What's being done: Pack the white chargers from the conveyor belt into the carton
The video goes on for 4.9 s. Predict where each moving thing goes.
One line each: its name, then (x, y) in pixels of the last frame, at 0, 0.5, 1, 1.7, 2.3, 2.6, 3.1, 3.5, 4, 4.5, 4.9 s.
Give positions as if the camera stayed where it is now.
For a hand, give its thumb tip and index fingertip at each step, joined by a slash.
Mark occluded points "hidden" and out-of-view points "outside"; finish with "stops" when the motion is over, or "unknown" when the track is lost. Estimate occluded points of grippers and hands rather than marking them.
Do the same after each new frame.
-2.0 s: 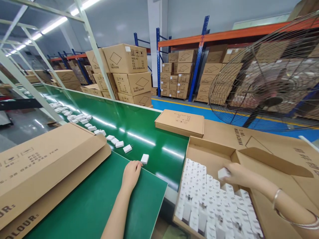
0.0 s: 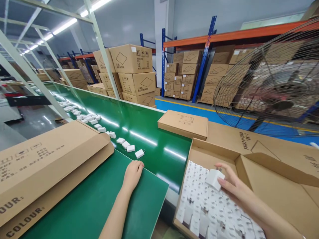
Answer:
white charger: (215, 179) (242, 183) hidden hidden hidden hidden hidden hidden hidden hidden hidden
white charger: (140, 153) (140, 153) (140, 153) (143, 159) (178, 193) (207, 169) hidden hidden hidden hidden hidden
white charger: (131, 148) (131, 148) (131, 148) (131, 148) (131, 148) (131, 148) (131, 148) (131, 148) (149, 155) (162, 156) (216, 164)
left hand: (142, 164)/(144, 169) (142, 164)/(144, 169) (142, 164)/(144, 170) (131, 159)/(135, 162) (132, 160)/(136, 164) stops
right hand: (219, 177)/(213, 168) (241, 186)/(240, 177) (233, 178)/(229, 174) (151, 164)/(148, 159) (206, 202)/(187, 200) (217, 175)/(210, 171) (208, 166)/(215, 179) (157, 163)/(155, 157) (166, 153)/(162, 160) (187, 168)/(184, 176) (223, 166)/(226, 166)

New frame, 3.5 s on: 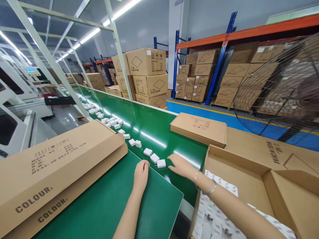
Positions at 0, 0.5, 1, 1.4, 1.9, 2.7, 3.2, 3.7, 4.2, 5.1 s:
white charger: (161, 163) (180, 169) (204, 186) (249, 183) hidden hidden hidden hidden hidden hidden
white charger: (155, 158) (155, 158) (155, 158) (155, 158) (155, 158) (183, 173) (244, 211) (255, 198) hidden hidden
white charger: (148, 152) (148, 152) (148, 152) (148, 152) (148, 152) (148, 152) (148, 152) (148, 152) (148, 152) (177, 172)
right hand: (169, 168)/(167, 161) (180, 159)/(175, 165) (206, 180)/(202, 188) (248, 181)/(251, 181) unknown

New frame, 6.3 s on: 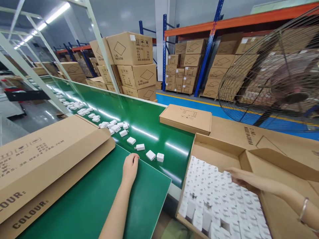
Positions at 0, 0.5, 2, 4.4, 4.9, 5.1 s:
white charger: (151, 155) (151, 155) (151, 155) (245, 186) hidden hidden
white charger: (140, 147) (140, 147) (140, 147) (140, 147) (140, 147) (174, 163)
left hand: (137, 156)/(140, 160) (136, 156)/(140, 160) (137, 156)/(140, 160) (137, 156)/(140, 160) (156, 161)/(158, 161) (174, 168)/(175, 164)
right hand: (232, 173)/(224, 172) (164, 159)/(163, 153) (232, 168)/(233, 178) (236, 169)/(232, 174) unknown

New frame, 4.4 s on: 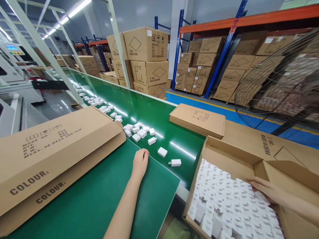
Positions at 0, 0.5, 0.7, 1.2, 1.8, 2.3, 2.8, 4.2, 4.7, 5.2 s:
white charger: (175, 163) (175, 163) (186, 164) (229, 186) (273, 196) hidden hidden hidden hidden hidden
white charger: (162, 152) (162, 152) (162, 152) (162, 152) (174, 161) (220, 180) (240, 169) (242, 184) hidden hidden
white charger: (152, 141) (152, 141) (152, 141) (152, 141) (152, 141) (152, 141) (164, 151) (168, 159) (169, 161) (210, 186)
left hand: (146, 152)/(149, 156) (165, 158)/(166, 158) (182, 168)/(183, 164) (216, 192)/(226, 186) (170, 160)/(177, 158) (217, 182)/(227, 173) (175, 158)/(175, 150) (176, 160)/(173, 161) (175, 161)/(173, 161) (212, 184)/(219, 177)

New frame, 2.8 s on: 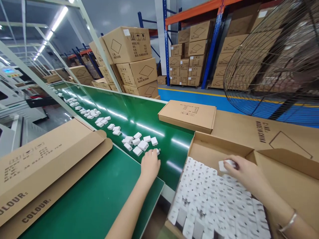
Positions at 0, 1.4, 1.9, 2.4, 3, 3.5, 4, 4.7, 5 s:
white charger: (227, 165) (230, 181) hidden hidden hidden hidden hidden hidden hidden
white charger: (157, 152) (161, 161) (161, 162) (197, 186) (258, 174) hidden hidden hidden hidden
white charger: (147, 139) (147, 139) (147, 139) (147, 139) (147, 139) (147, 139) (147, 139) (168, 146) (174, 131)
pair of white chargers: hidden hidden hidden (153, 157) (153, 157) (153, 157) (153, 157) (169, 162) (172, 162)
left hand: (160, 161)/(161, 153) (161, 163)/(158, 164) (160, 164)/(158, 165) (188, 188)/(193, 181) (169, 163)/(174, 160) (206, 162)/(198, 161) (199, 159)/(198, 160) (164, 172)/(170, 166) (175, 173)/(180, 159)
right hand: (223, 164)/(223, 166) (218, 166)/(223, 179) (233, 177)/(231, 176) unknown

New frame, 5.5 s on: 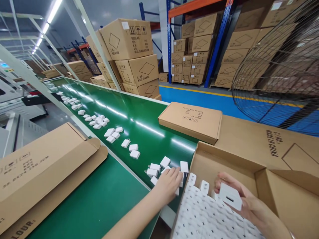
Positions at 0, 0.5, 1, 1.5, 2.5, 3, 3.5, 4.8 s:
white charger: (230, 197) (212, 171) (198, 176) (203, 180) (214, 188) hidden hidden hidden
pair of white chargers: (179, 185) (181, 190) (178, 192) (174, 191) (185, 210) (217, 168) hidden hidden
left hand: (175, 194)/(183, 175) (176, 193)/(184, 181) (173, 194)/(182, 186) (174, 194)/(178, 186) (192, 203)/(184, 184) (210, 173)/(212, 161) (208, 167)/(209, 168) (223, 232)/(210, 197)
right hand: (243, 199)/(218, 179) (208, 175)/(206, 168) (197, 179)/(193, 170) (204, 175)/(201, 183) (213, 186)/(218, 184) (209, 180)/(212, 190) (216, 167)/(212, 167) (203, 176)/(200, 200)

